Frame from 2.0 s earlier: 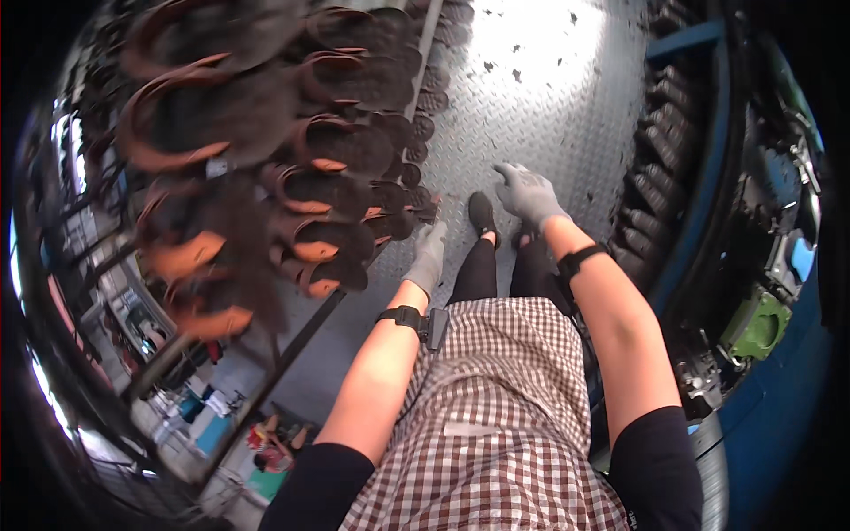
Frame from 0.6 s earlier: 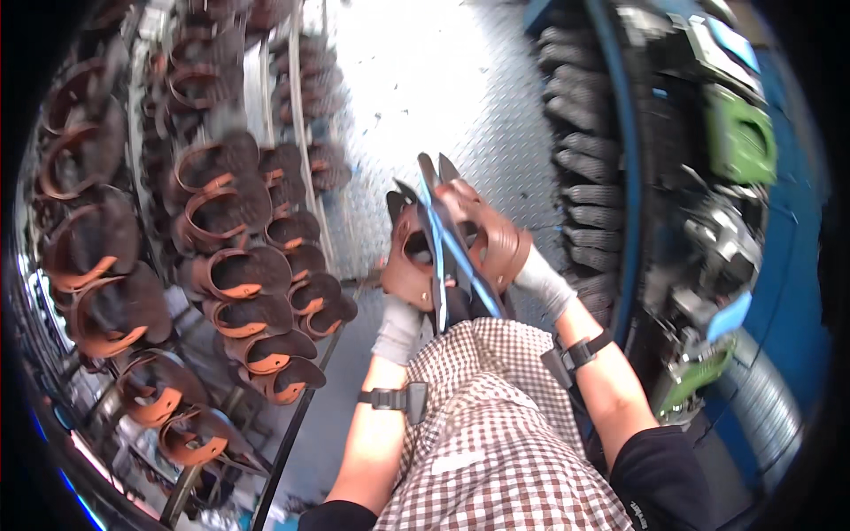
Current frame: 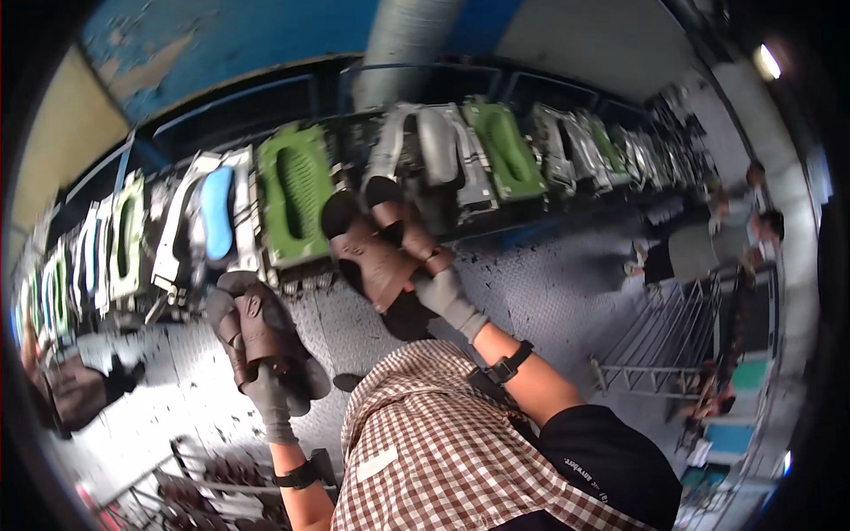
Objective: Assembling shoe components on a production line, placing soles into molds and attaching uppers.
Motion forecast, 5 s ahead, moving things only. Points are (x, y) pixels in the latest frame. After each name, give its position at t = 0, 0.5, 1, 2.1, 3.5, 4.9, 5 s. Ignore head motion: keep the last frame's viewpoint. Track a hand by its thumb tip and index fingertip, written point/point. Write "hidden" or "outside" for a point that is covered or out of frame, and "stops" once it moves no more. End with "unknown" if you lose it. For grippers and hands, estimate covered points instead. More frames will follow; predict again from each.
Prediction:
brown sandal upper with blue insole: (239, 332) (550, 138) (558, 120) (424, 127) (426, 156) (456, 145) (456, 145)
brown sandal upper with blue insole: (274, 335) (577, 151) (591, 131) (591, 131) (591, 131) (589, 157) (591, 156)
brown sandal upper with blue insole: (372, 263) (583, 174) (605, 147) stops
brown sandal upper with blue insole: (409, 232) (604, 178) (616, 153) stops
silver metal shoe last: (437, 143) (437, 143) (437, 143) (437, 188) hidden hidden hidden
left hand: (266, 360)/(244, 337) (567, 151)/(555, 130) (578, 136)/(570, 130) (412, 194)/(438, 203) (435, 167)/(408, 164) (596, 211)/(597, 202) (596, 192)/(592, 185)
right hand: (404, 275)/(407, 248) (594, 188)/(602, 187) (590, 166)/(593, 158) (443, 165)/(436, 152) (537, 150)/(539, 139) (594, 197)/(586, 191) (590, 183)/(584, 174)

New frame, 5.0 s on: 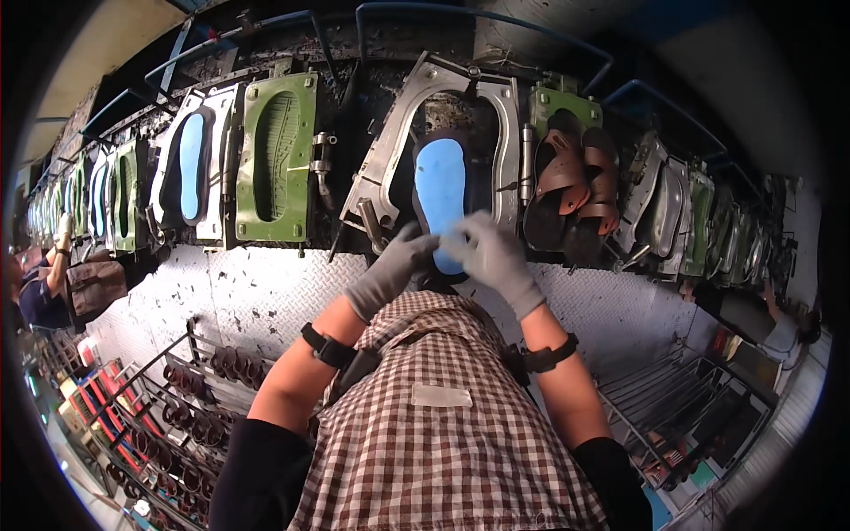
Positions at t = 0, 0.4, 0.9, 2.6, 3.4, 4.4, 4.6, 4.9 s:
brown sandal upper with blue insole: (441, 196) (463, 186) (476, 156) stops
brown sandal upper with blue insole: (558, 179) (558, 179) (558, 179) (658, 205) (663, 219) (688, 222) stops
brown sandal upper with blue insole: (596, 192) (596, 192) (596, 192) (596, 192) (596, 192) (751, 257) (754, 261) (752, 233)
silver metal shoe last: hidden hidden hidden (742, 250) (742, 250) (751, 237) (726, 241) (732, 254)
left hand: (451, 260)/(459, 241) (464, 169)/(462, 166) (476, 173)/(439, 138) (642, 251)/(636, 241) (672, 202)/(653, 170) (725, 265)/(726, 244) (719, 238)/(713, 223) (721, 244)/(715, 236)
right hand: (453, 237)/(458, 213) (474, 200)/(492, 174) (545, 192)/(556, 162) (661, 253)/(661, 240) (664, 230)/(673, 210) (734, 278)/(734, 274) (741, 276)/(741, 270) (739, 249)/(742, 243)

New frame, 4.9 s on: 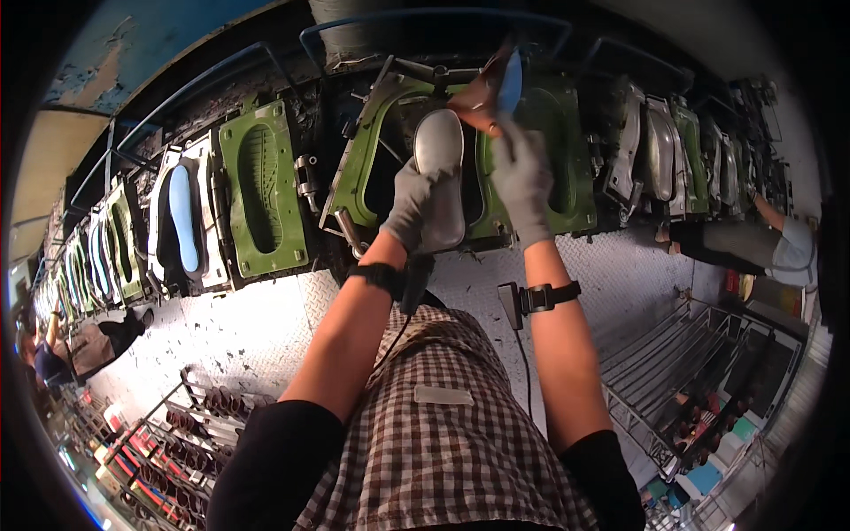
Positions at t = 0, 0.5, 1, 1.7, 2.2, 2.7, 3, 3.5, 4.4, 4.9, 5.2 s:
brown sandal upper with blue insole: (491, 93) (444, 93) (461, 88) (436, 194) (444, 180) (445, 146) (456, 121) stops
bunch of brown sandal uppers: hidden hidden hidden hidden hidden hidden hidden hidden hidden (341, 378) (318, 372)
pair of brown sandal uppers: hidden hidden hidden hidden hidden hidden hidden hidden hidden (308, 347) (343, 317)
left hand: (453, 164)/(447, 155) (458, 258)/(454, 235) (467, 219)/(453, 195) (452, 269)/(445, 243) (445, 163)/(442, 157) (466, 196)/(422, 179) (370, 340)/(367, 340) (392, 413)/(400, 408) (361, 422)/(362, 425) (347, 390)/(346, 387) (323, 386)/(319, 382)
right hand: (499, 149)/(505, 134) (478, 135)/(478, 113) (466, 140)/(458, 119) (456, 255)/(444, 233) (461, 190)/(471, 160) (478, 183)/(478, 157) (405, 294)/(388, 283) (348, 372)/(338, 368) (308, 426)/(303, 426) (313, 350)/(320, 336) (367, 327)/(369, 318)

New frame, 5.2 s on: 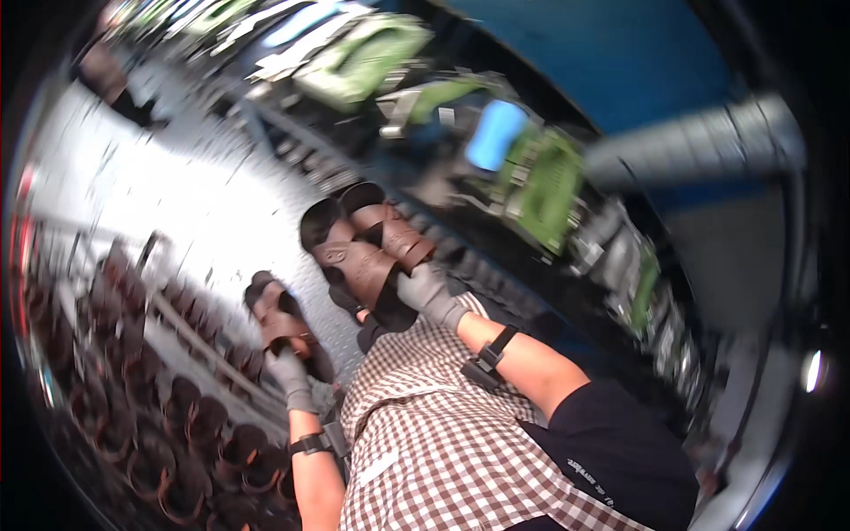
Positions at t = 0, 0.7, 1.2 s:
bunch of brown sandal uppers: (283, 323) (626, 281) (678, 313)
pair of brown sandal uppers: (368, 252) (647, 329) (686, 345)
left hand: (280, 341)/(276, 336) (614, 297)/(613, 291) (682, 337)/(673, 329)
right hand: (391, 274)/(394, 269) (638, 342)/(643, 343) (679, 364)/(680, 365)

